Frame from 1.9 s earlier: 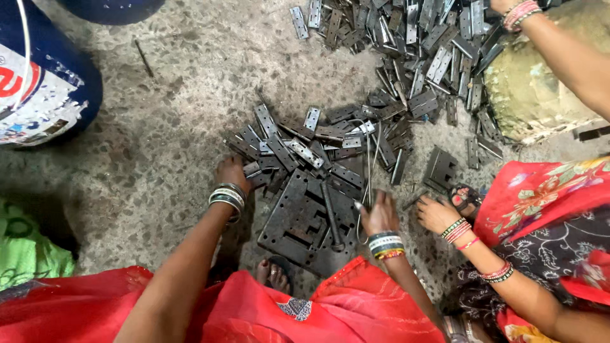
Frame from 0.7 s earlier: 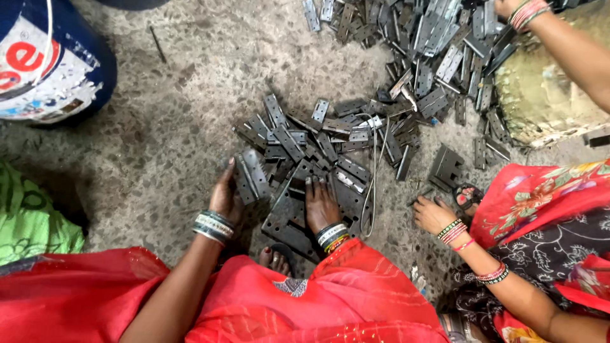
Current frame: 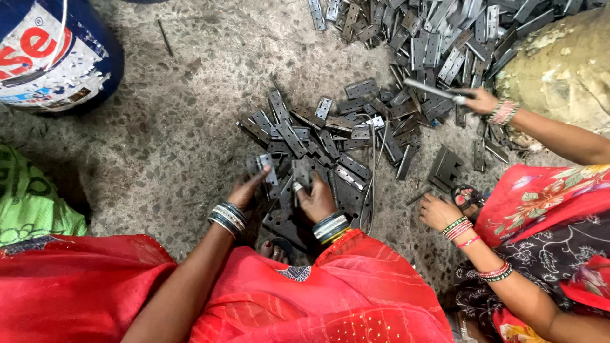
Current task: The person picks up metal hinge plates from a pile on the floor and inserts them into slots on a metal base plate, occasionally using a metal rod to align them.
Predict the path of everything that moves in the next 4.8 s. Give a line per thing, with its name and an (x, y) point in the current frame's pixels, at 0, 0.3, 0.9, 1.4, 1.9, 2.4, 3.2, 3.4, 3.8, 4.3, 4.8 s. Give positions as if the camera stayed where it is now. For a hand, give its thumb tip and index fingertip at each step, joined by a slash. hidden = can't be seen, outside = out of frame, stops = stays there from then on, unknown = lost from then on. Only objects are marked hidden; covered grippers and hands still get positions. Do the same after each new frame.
stack of metal hinges: (264, 171) (271, 179) (283, 188) (288, 185) (263, 176) (256, 168) (242, 175) (238, 174) (245, 172) (244, 169) (259, 174)
left hand: (265, 168)/(266, 169) (275, 180)/(269, 181) (287, 189)/(284, 179) (268, 168)/(265, 175) (263, 171)/(261, 170) (239, 148)/(256, 153) (246, 168)/(253, 176) (242, 166)/(245, 172) (247, 159)/(253, 161) (244, 154)/(254, 158) (273, 170)/(262, 165)
right hand: (435, 188)/(420, 191) (436, 188)/(419, 189) (436, 180)/(418, 181) (430, 189)/(414, 191) (437, 187)/(415, 186) (428, 183)/(408, 185) (456, 175)/(433, 177) (464, 175)/(439, 176) (464, 172)/(433, 173) (418, 197)/(419, 176) (415, 198)/(415, 177)

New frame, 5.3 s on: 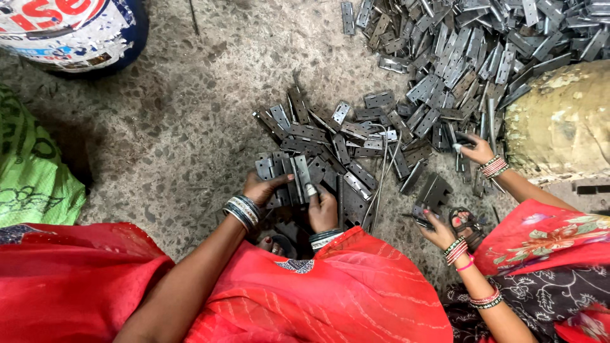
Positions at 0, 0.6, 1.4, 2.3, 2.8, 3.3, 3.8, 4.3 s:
stack of metal hinges: (280, 178) (280, 179) (252, 174) (265, 175) (271, 178) (281, 183) (264, 179) (257, 175)
left hand: (289, 177)/(282, 168) (284, 180)/(281, 169) (261, 164)/(258, 163) (278, 171)/(278, 169) (286, 179)/(283, 171) (282, 177)/(279, 173) (266, 165)/(271, 165) (260, 165)/(262, 163)
right hand: (417, 223)/(418, 208) (429, 214)/(441, 196) (314, 133)/(315, 117) (428, 226)/(429, 210) (421, 234)/(422, 214) (425, 229)/(434, 201) (418, 230)/(411, 217) (457, 202)/(439, 202)

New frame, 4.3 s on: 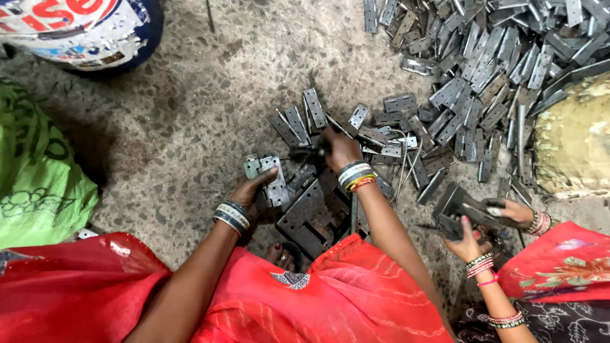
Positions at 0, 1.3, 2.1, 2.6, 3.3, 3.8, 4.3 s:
stack of metal hinges: (268, 179) (284, 181) (267, 173) (257, 171) (266, 168) (271, 175) (255, 172)
left hand: (272, 170)/(274, 167) (289, 180)/(286, 174) (268, 160)/(278, 166) (263, 163)/(266, 167) (271, 157)/(275, 161) (278, 164)/(285, 168) (261, 160)/(266, 164)
right hand: (476, 215)/(456, 213) (449, 224)/(466, 211) (447, 225)/(466, 207) (495, 219)/(465, 213) (495, 219)/(472, 204) (482, 216)/(457, 207) (485, 215)/(463, 206)

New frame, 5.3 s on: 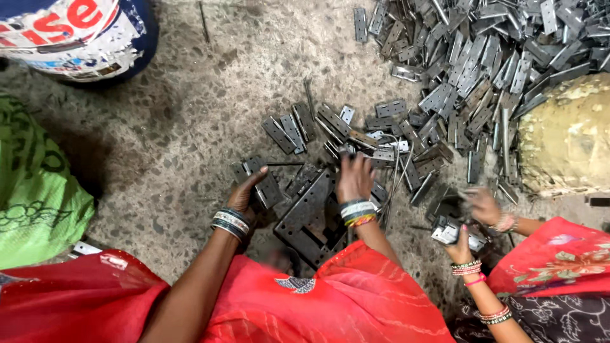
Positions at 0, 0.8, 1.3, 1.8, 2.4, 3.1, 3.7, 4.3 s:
stack of metal hinges: (258, 182) (256, 181) (277, 187) (280, 195) (272, 199) (263, 189) (265, 187) (258, 179)
left hand: (263, 170)/(267, 172) (262, 171)/(266, 172) (283, 174)/(288, 178) (285, 182)/(286, 181) (284, 191)/(283, 187) (273, 180)/(272, 179) (276, 179)/(275, 178) (264, 167)/(263, 165)
right hand: (444, 222)/(436, 212) (463, 219)/(445, 215) (424, 238)/(447, 215) (425, 235)/(433, 218) (444, 223)/(440, 212) (430, 230)/(468, 219) (447, 215)/(455, 208) (472, 214)/(447, 194)

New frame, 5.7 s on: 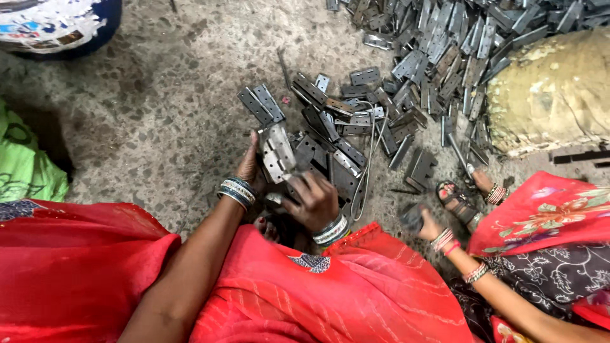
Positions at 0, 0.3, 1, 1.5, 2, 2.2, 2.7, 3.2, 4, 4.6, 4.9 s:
stack of metal hinges: (275, 152) (291, 158) (318, 171) (305, 170) (302, 174) (301, 171) (301, 173) (298, 169) (197, 59) hidden hidden
thick metal rod: (331, 170) (337, 181) (345, 183) (313, 166) (320, 168) (315, 166) (322, 171) (352, 180) (327, 188) (336, 185) (339, 193)
left hand: (256, 134)/(281, 140) (305, 154)/(302, 148) (326, 186)/(316, 158) (312, 184)/(308, 159) (311, 185)/(309, 168) (310, 185)/(308, 169) (310, 185)/(308, 167) (307, 183)/(302, 165) (190, 48)/(207, 48) outside outside
right hand: (354, 195)/(362, 174) (331, 202)/(349, 191) (338, 206)/(352, 202) (448, 245)/(432, 234) (486, 213)/(465, 201) (463, 191)/(439, 187) (456, 179)/(432, 177) (422, 198)/(427, 180) (418, 179)/(414, 152) (438, 189)/(432, 168) (415, 199)/(425, 174)

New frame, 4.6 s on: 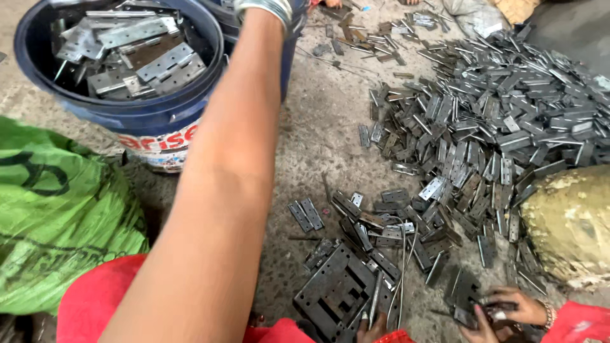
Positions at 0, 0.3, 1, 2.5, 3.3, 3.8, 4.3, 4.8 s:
thick metal rod: (376, 298) (378, 309) (379, 302) (371, 279) stops
metal hinge plate: (312, 213) (312, 213) (312, 219) (341, 289) (346, 298) (343, 274) (329, 281) (306, 271)
metal hinge plate: (300, 217) (300, 217) hidden (315, 210) (322, 226) (344, 266) (325, 275) (299, 271)
left hand: (272, 17)/(274, 31) (296, 43)/(299, 56) (309, 220)/(315, 217) (336, 232)/(337, 226) (331, 232)/(327, 220) (347, 269)/(344, 264) (341, 267)/(335, 260) (320, 261)/(311, 268)
right hand: (483, 313)/(472, 289) (461, 323)/(466, 295) (461, 332)/(471, 301) (466, 323)/(486, 301) (470, 322)/(490, 299) (472, 326)/(492, 302) (466, 338)/(482, 309) (474, 333)/(498, 306)

